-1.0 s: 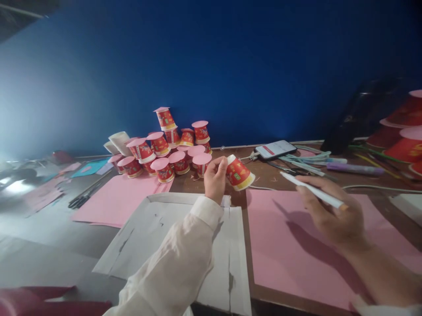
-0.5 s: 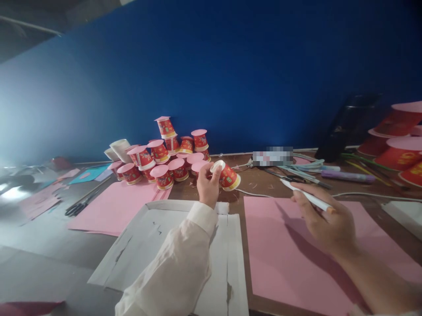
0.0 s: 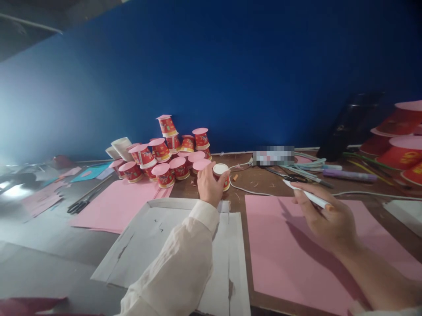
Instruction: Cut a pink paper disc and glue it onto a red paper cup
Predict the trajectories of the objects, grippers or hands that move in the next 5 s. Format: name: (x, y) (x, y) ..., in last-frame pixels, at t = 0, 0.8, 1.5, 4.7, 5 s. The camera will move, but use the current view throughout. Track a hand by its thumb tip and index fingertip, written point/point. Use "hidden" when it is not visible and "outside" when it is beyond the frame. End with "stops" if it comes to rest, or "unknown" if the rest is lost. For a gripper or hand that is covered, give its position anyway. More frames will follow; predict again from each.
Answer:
white marker pen: (307, 195) (298, 189) (260, 177) hidden hidden
pink paper sheet: (307, 253) (307, 253) (307, 253) (245, 155) (254, 165)
black-handled scissors: (280, 175) (280, 175) hidden hidden (310, 173)
left hand: (226, 171)/(215, 163) (255, 196)/(255, 196) (250, 197)/(251, 197) (249, 158)/(245, 156) (262, 177)/(257, 173)
right hand: (297, 191)/(291, 185) (288, 192)/(286, 180) (261, 180)/(261, 169) unknown

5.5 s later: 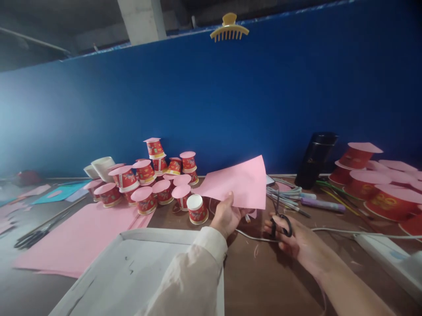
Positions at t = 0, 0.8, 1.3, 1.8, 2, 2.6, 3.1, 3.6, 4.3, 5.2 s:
pink paper sheet: (237, 183) (235, 180) (233, 181) (231, 190) (230, 191) (236, 191) stops
black-handled scissors: (278, 217) (276, 220) (274, 220) (272, 221) (271, 222) (272, 216) stops
left hand: (236, 189)/(239, 190) (241, 194)/(237, 189) (245, 197)/(239, 193) (249, 197)/(245, 200) (248, 200)/(245, 202) (251, 202)/(245, 195) (253, 201)/(245, 194) (254, 202)/(245, 194) (253, 202)/(247, 200) (251, 201)/(243, 197)
right hand: (271, 215)/(271, 213) (270, 214)/(269, 219) (267, 214)/(266, 217) (265, 217)/(263, 219) (265, 218)/(265, 223) (266, 217)/(262, 215) (265, 216)/(262, 215) (264, 217)/(262, 216) stops

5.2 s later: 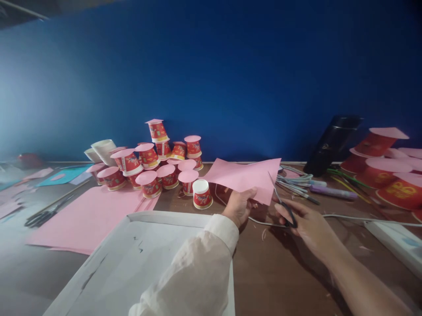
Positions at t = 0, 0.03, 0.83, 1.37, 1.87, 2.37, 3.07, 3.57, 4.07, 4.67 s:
pink paper sheet: (245, 177) (245, 177) (245, 177) (245, 176) (250, 174) (250, 175) (253, 178) (253, 179) (253, 178) (257, 179)
left hand: (260, 187)/(251, 183) (260, 187)/(251, 182) (252, 183)/(245, 180) (250, 183)/(244, 179) (247, 181)/(242, 177) (245, 179)/(238, 175) (248, 182)/(241, 174) (247, 181)/(240, 175) (246, 179)/(238, 175) (249, 180)/(242, 173)

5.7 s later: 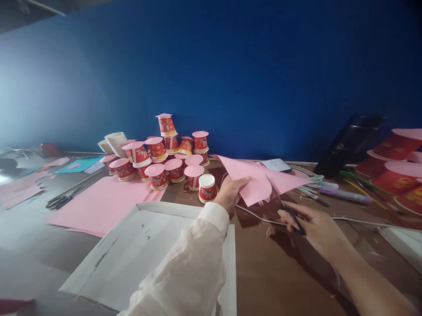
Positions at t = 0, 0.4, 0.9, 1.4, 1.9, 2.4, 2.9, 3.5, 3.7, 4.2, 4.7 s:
pink paper sheet: (261, 178) (261, 179) (258, 178) (260, 178) (260, 179) (267, 182) stops
right hand: (277, 210)/(275, 203) (277, 211)/(274, 204) (275, 211)/(272, 204) (275, 210)/(272, 207) (276, 211)/(273, 207) (277, 213)/(273, 209) (275, 212)/(271, 208) (276, 211)/(272, 210) (276, 210)/(272, 209) (277, 211)/(274, 212) (278, 212)/(275, 216)

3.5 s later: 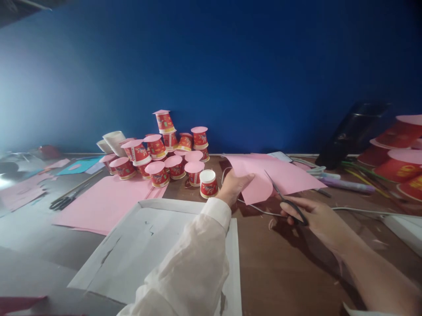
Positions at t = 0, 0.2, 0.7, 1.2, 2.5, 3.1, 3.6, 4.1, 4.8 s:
black-handled scissors: (284, 199) (284, 199) (285, 201) (285, 202) (287, 204) (293, 208) (291, 207) (286, 202) (284, 199)
right hand: (278, 203)/(274, 203) (278, 202)/(274, 202) (279, 204)/(276, 205) (280, 205)/(277, 208) (280, 203)/(278, 192) (289, 208)/(289, 208) (287, 208)/(280, 193) (285, 204)/(280, 212) (282, 202)/(282, 215)

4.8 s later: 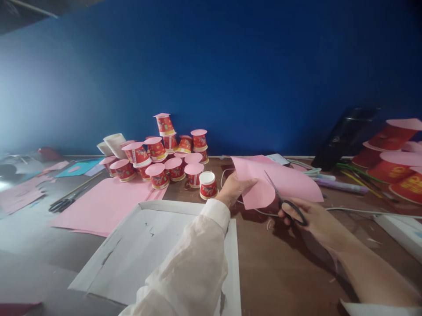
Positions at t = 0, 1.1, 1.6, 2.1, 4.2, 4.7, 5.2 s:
pink paper sheet: (274, 179) hidden (281, 181) (287, 180) (281, 178) stops
right hand: (279, 202)/(279, 215) (279, 205)/(282, 218) (278, 208)/(281, 219) (277, 197)/(276, 202) (270, 199)/(263, 200) (270, 202)/(265, 197) (272, 201)/(269, 203)

